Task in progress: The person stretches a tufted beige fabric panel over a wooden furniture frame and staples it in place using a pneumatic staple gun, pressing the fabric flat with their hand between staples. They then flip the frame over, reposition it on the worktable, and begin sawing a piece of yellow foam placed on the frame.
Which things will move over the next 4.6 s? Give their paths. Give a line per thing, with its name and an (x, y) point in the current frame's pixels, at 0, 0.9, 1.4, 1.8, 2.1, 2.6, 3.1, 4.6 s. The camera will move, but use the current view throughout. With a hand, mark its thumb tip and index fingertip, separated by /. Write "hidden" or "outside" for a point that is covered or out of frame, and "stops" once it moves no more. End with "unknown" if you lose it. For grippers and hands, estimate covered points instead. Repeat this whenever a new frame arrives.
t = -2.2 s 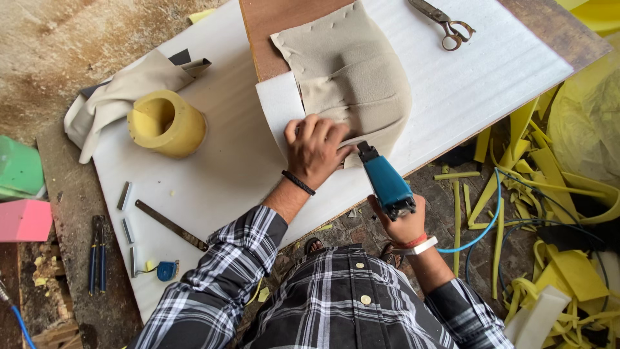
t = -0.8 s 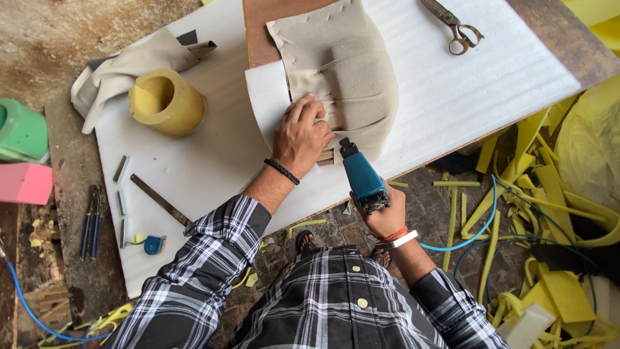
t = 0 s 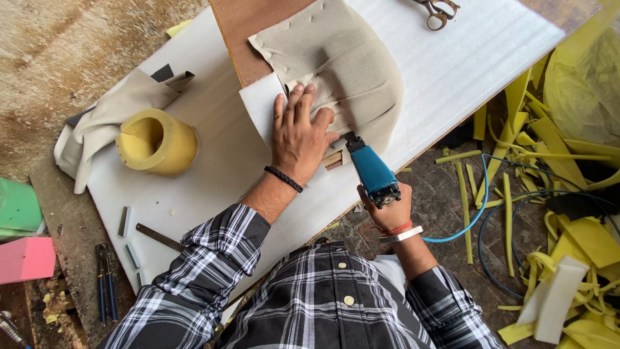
blue pneumatic staple gun: (373, 172) (363, 170) (368, 175) (359, 168) (362, 169) (368, 176) (356, 167) (424, 86)
tufted beige fabric panel: (339, 78) (332, 74) (334, 74) (330, 76) (330, 76) (333, 76) (334, 75) (327, 59)
left hand: (336, 136)/(325, 117) (331, 139)/(317, 113) (338, 145)/(319, 112) (329, 139)/(320, 112) (328, 141)/(321, 114) (330, 139)/(322, 114) (326, 129)/(324, 113) (310, 100)/(309, 89)
right hand: (358, 187)/(368, 188) (352, 188)/(362, 189) (358, 192)/(366, 191) (347, 184)/(356, 188) (347, 186)/(352, 184) (360, 193)/(367, 188) (352, 184)/(362, 182) (422, 114)/(410, 79)

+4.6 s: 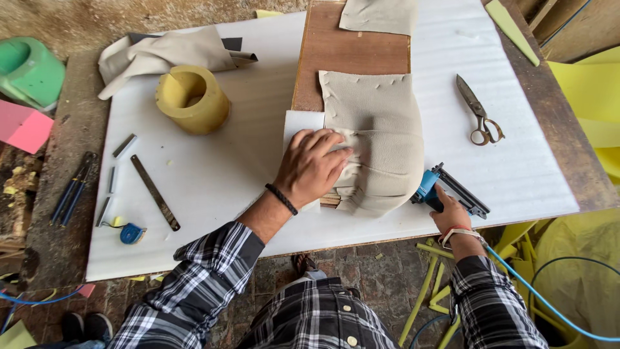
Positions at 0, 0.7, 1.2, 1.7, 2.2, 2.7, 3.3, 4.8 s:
blue pneumatic staple gun: (444, 192) (448, 213) (400, 208) (415, 210) (421, 191) (505, 206) (442, 177) (442, 177)
large metal scissors: (480, 113) (480, 113) (480, 113) (480, 113) (480, 113) (480, 113) (480, 113) (365, 250)
tufted beige fabric panel: (376, 138) (381, 143) (387, 135) (379, 139) (377, 139) (384, 155) (366, 128) (366, 128)
left hand: (343, 162)/(348, 152) (344, 162)/(353, 145) (350, 171)/(360, 154) (349, 177)/(362, 156) (349, 174)/(361, 154) (340, 168)/(354, 150) (406, 168)/(397, 122) (336, 196)/(322, 189)
right hand: (429, 214)/(435, 179) (439, 237)/(444, 226) (388, 226)/(395, 236) (404, 230)/(419, 252) (417, 206)/(436, 235) (497, 208)/(502, 225) (454, 162)/(459, 150) (363, 293)/(367, 286)

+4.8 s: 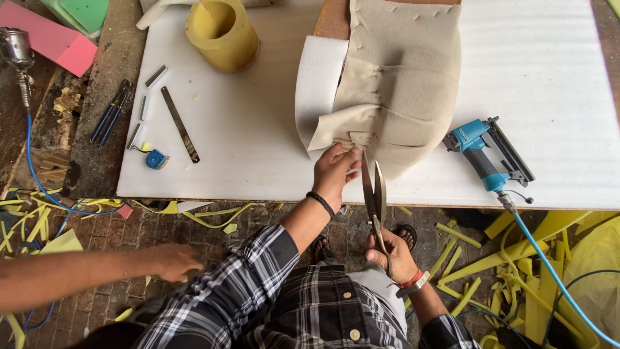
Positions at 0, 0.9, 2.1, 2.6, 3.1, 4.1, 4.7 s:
large metal scissors: (376, 213) (359, 180) (353, 150) (370, 185) (368, 137) (381, 94) (401, 132)
beige fabric offcut strip: hidden (322, 115) (313, 129) (336, 116) (341, 136) (342, 129) (164, 134)
left hand: (355, 153)/(343, 146) (339, 140)/(333, 141) (326, 161)/(323, 155) (347, 128)/(321, 94) (338, 134)/(336, 126) (334, 150)/(339, 147) (211, 151)/(159, 146)
right hand: (366, 255)/(373, 250) (361, 217)/(362, 213) (349, 195)/(345, 200) (377, 231)/(373, 239) (375, 190)/(344, 192) (399, 131)/(367, 140) (400, 183)/(410, 201)

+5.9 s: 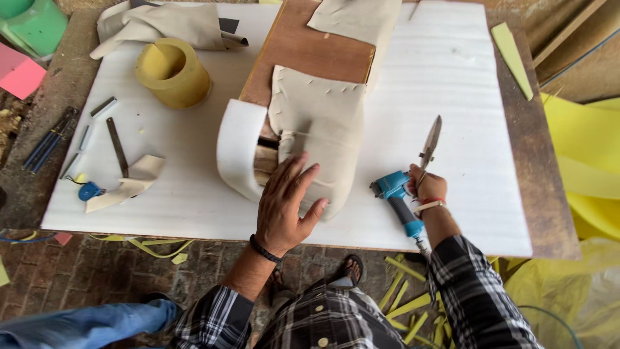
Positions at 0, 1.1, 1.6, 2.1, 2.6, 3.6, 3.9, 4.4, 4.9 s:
blue pneumatic staple gun: (398, 199) (387, 199) (304, 266) (287, 241) (285, 242) (285, 258) (292, 245) (288, 257) (265, 254)
large metal scissors: (427, 157) (439, 171) stops
left hand: (323, 198)/(313, 167) (281, 149)/(279, 135) (308, 152)/(304, 118) (314, 150)/(310, 115) (313, 148)/(309, 115) (315, 149)/(310, 116) (316, 150)/(312, 117) (314, 145)/(313, 117) (319, 148)/(317, 120)
right hand: (411, 164)/(409, 174) (380, 216)/(397, 206) (298, 269)/(307, 264) (285, 237)/(294, 238) (282, 238)/(288, 244) (284, 252)/(291, 257) (292, 243)/(299, 247) (292, 251)/(302, 250) (294, 239)/(297, 253)

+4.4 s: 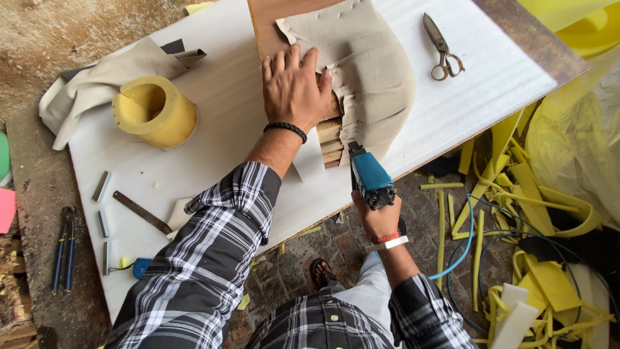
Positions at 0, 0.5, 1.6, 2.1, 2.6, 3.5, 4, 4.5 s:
blue pneumatic staple gun: (370, 176) (380, 153) (385, 128) (390, 130) (378, 64) (357, 51) (379, 24) outside
left hand: (329, 72)/(314, 48) (335, 72)/(319, 48) (326, 72)/(319, 51) (305, 66)/(307, 34) (311, 68)/(312, 38) (300, 71)/(303, 32) (299, 72)/(304, 42) (283, 71)/(293, 61)
right hand: (355, 192)/(362, 188) (362, 164)/(370, 176) (377, 150)/(378, 142) (383, 153)/(389, 150) (369, 81)/(371, 79) (350, 69)/(359, 75) (367, 36)/(371, 42) (338, 4)/(350, 7)

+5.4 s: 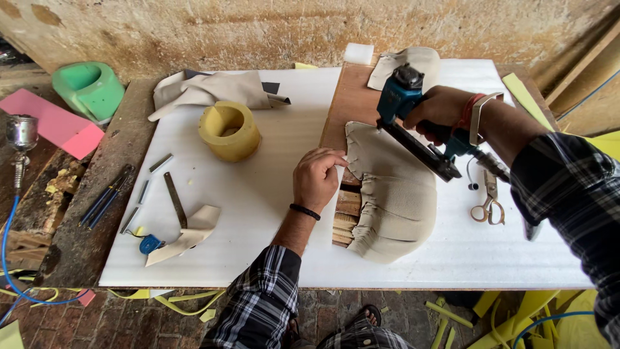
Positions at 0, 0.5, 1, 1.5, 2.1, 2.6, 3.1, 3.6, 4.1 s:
blue pneumatic staple gun: (412, 114) (415, 115) (438, 124) (440, 217) (438, 225) (461, 228) (487, 123) (464, 96) (432, 88)
left hand: (329, 163)/(341, 164) (326, 163)/(338, 163) (321, 160)/(331, 162) (313, 163)/(324, 164) (340, 151)/(332, 134) (406, 117)/(404, 109) (410, 119)/(413, 115) (408, 119)/(409, 123) (377, 71)/(385, 77)
right hand: (406, 125)/(414, 129) (407, 128)/(420, 134) (428, 134)/(436, 141) (432, 232)/(440, 205) (432, 248)/(436, 216) (449, 228)/(459, 226) (474, 142)/(486, 142) (456, 111)/(464, 116) (426, 104)/(437, 110)

